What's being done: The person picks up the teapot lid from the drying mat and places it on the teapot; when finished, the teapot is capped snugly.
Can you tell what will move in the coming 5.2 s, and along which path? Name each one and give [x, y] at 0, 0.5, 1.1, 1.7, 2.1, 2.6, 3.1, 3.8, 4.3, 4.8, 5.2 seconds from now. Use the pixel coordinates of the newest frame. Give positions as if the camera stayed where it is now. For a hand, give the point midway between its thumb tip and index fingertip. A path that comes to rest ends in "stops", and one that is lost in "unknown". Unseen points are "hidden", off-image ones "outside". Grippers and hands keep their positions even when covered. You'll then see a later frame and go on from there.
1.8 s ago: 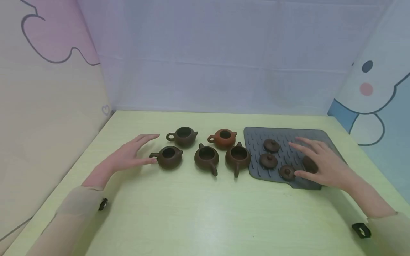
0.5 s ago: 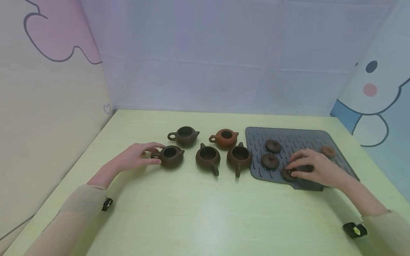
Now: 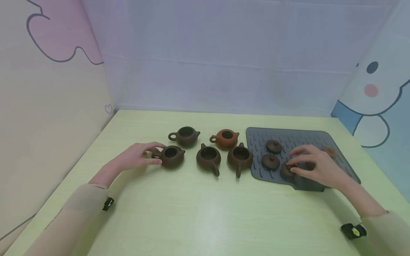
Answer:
small dark brown teapot lid: [289, 171] [284, 163] [269, 157] [244, 152] [229, 149] [210, 149] [195, 147] [176, 145] [171, 149] stops
right hand: [290, 170] [287, 164] [270, 157] [246, 152] [231, 148] [212, 148] [196, 147] [177, 143] [170, 146] [169, 148] [167, 150]

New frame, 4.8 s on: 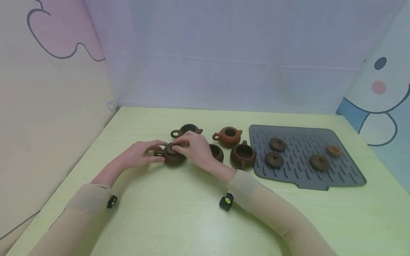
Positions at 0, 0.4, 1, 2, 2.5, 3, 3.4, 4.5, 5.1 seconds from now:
left hand: [166, 153] [166, 153] [166, 153] [169, 147] [181, 145] [192, 147] [198, 150] [202, 154] [202, 154]
right hand: [171, 146] [170, 148] [172, 147] [200, 142] [221, 140] [243, 141] [260, 140] [275, 157] [276, 156]

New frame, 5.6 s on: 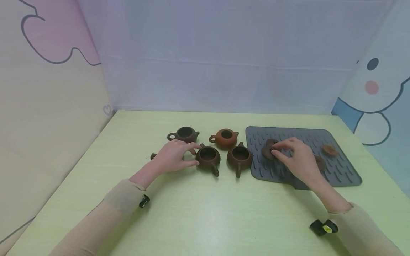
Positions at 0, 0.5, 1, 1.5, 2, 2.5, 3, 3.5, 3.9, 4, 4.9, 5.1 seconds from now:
dark brown teapot lid: [269, 151] [262, 148] [248, 145] [232, 144] [214, 148] [207, 152] stops
left hand: [198, 156] [199, 156] [199, 156] [199, 156] [199, 156] [199, 156] [199, 157] [199, 156] [199, 156] [199, 156] [205, 153] [211, 152]
right hand: [272, 150] [264, 146] [250, 143] [232, 143] [216, 145] [208, 149] [207, 150] [207, 151] [208, 152] [208, 152] [233, 145] [241, 144]

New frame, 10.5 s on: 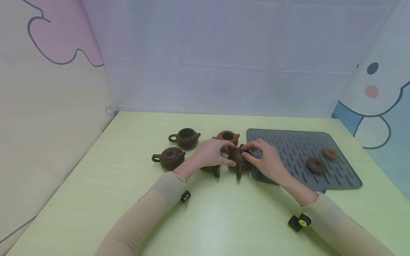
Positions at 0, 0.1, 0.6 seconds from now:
left hand: [234, 156] [234, 156] [221, 145]

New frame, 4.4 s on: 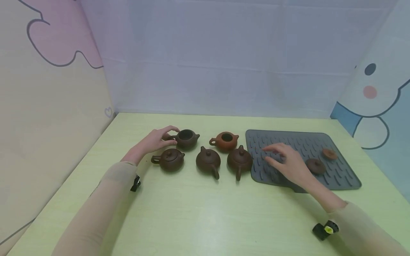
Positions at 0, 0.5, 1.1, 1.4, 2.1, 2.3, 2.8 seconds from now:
right hand: [263, 155] [284, 157] [311, 159] [314, 162] [315, 163] [309, 160] unknown

